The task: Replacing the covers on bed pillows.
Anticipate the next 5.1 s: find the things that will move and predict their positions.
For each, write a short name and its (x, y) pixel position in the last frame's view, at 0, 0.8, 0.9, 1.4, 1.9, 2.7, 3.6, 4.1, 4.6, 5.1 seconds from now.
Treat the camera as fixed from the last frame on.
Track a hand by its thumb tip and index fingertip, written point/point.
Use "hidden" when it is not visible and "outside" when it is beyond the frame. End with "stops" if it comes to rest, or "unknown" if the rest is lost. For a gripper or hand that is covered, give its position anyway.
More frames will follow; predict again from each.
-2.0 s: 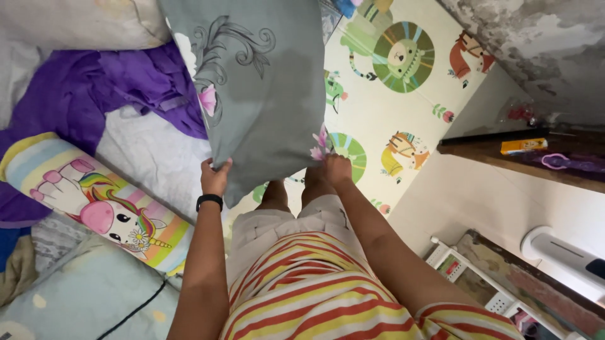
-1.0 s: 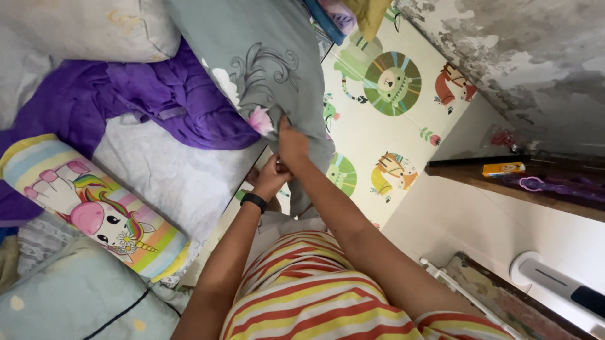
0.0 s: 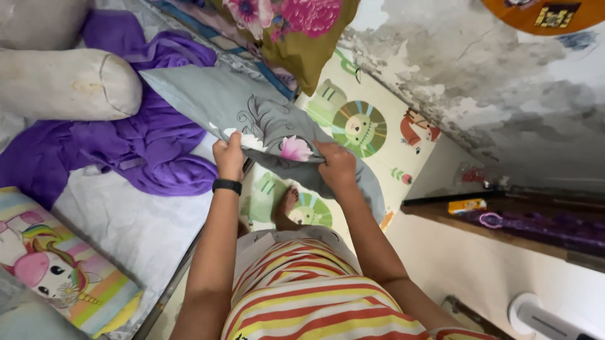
gray-green pillow with pink flower print: (269, 130) (259, 111) (258, 99) (252, 9) outside outside outside outside outside outside
left hand: (237, 132)/(242, 136) (204, 83)/(216, 100) (196, 61)/(208, 83) outside outside outside outside outside outside (122, 0)/outside
right hand: (326, 162)/(314, 142) (343, 118)/(338, 104) (348, 104)/(341, 92) (365, 13)/outside outside outside (453, 1)/(454, 9) (385, 67)/(373, 80) (427, 44)/(415, 50) (379, 75)/(371, 80)

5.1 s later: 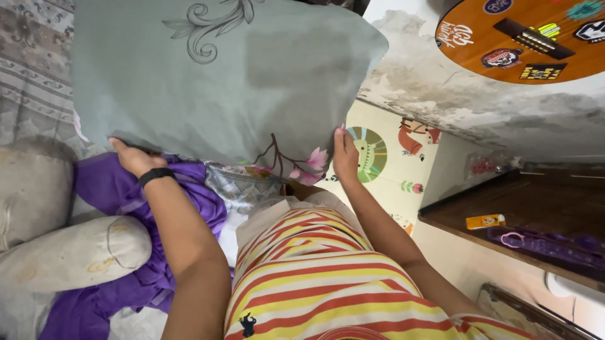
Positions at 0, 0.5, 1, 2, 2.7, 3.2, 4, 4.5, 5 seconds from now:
gray-green pillow with pink flower print: (222, 77) (219, 77) (231, 80) (233, 68) (218, 79) stops
left hand: (110, 140)/(121, 128) (112, 133)/(116, 131) (125, 123)/(105, 126) (236, 65)/(200, 34) (233, 62)/(194, 37) (232, 72)/(201, 45) (232, 73)/(201, 46) (243, 89)/(220, 62) (251, 105)/(230, 75)
right hand: (340, 130)/(337, 132) (338, 140)/(339, 149) (344, 122)/(343, 134) (386, 60)/(377, 67) (268, 86)/(282, 50) (254, 104)/(265, 69) (255, 101)/(265, 67) (253, 90)/(260, 58) (264, 100)/(266, 68)

